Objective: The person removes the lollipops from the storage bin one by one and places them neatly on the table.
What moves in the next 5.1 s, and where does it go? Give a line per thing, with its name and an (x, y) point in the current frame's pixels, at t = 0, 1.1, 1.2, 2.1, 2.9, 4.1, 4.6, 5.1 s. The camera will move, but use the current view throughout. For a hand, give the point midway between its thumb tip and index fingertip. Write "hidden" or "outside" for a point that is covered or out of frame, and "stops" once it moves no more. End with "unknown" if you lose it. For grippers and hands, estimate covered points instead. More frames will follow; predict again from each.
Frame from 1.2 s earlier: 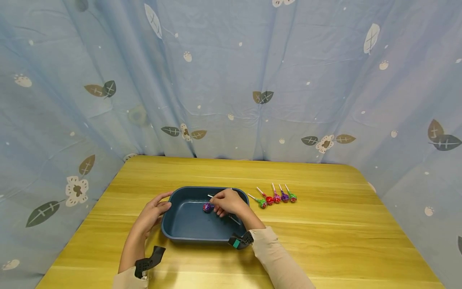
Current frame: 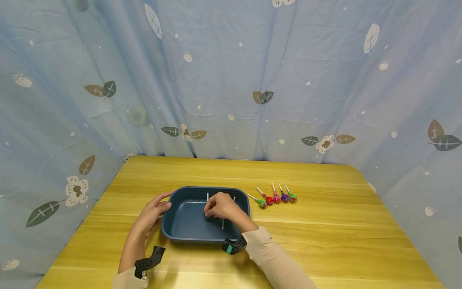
purple lollipop: (208, 208) (213, 206) (214, 205) (234, 193) (258, 187) (287, 182) (298, 186) (300, 190)
right hand: (203, 215) (208, 210) (209, 210) (234, 187) (258, 182) (289, 178) (298, 181) (301, 186)

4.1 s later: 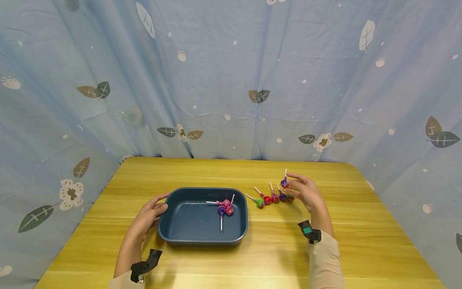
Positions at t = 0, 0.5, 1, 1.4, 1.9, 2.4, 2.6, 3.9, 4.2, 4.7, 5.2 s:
purple lollipop: (284, 181) (295, 185) (298, 189) (298, 194) (297, 195) (297, 196) (296, 196) hidden hidden (297, 196) (297, 196)
right hand: (287, 178) (296, 180) (299, 185) (299, 190) (298, 192) (296, 193) (296, 194) (286, 178) (268, 179) (243, 185) (222, 194)

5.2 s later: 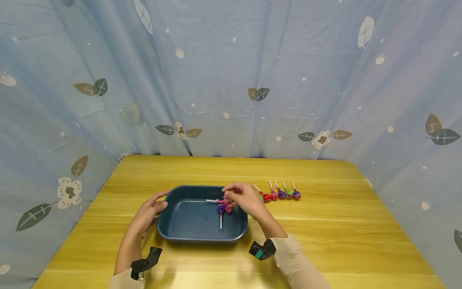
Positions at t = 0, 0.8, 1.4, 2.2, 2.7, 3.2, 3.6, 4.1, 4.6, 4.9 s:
purple lollipop: (221, 211) (221, 211) (220, 215) (217, 210) (217, 209) (223, 207) (229, 202) (243, 195) (261, 186) (277, 184)
right hand: (222, 192) (217, 202) (215, 206) (211, 211) (211, 207) (216, 205) (224, 199) (237, 190) (258, 182) (275, 179)

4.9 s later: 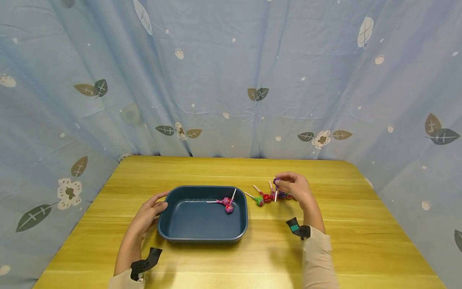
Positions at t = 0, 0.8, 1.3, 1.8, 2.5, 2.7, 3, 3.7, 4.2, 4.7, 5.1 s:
purple lollipop: (276, 185) (303, 186) (308, 189) (309, 191) (304, 195) stops
right hand: (274, 179) (303, 182) (309, 186) (308, 191) (306, 196) (305, 196) (306, 196) (306, 196) (310, 191) (292, 185) (267, 183)

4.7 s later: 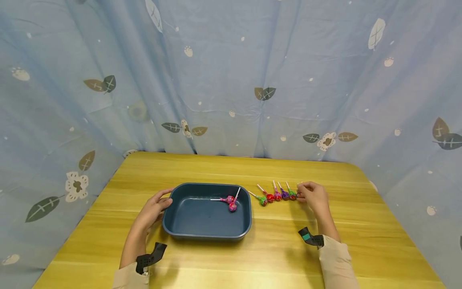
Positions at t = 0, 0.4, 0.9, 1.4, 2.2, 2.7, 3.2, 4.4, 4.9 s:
pink-red lollipop: (233, 205) (233, 205) (233, 205) (233, 205) (232, 206) (233, 207) (231, 209) (222, 212) (223, 210)
right hand: (297, 186) (271, 183) (243, 185) (224, 192) (226, 193) (225, 196) (223, 201) (218, 212) (218, 210)

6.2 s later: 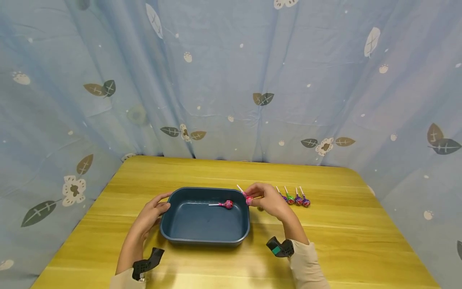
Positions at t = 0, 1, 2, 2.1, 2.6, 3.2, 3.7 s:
pink-red lollipop: (248, 199) (291, 189) (313, 194) (314, 195) (314, 200) stops
right hand: (244, 198) (289, 185) (314, 192) (315, 193) (315, 196) stops

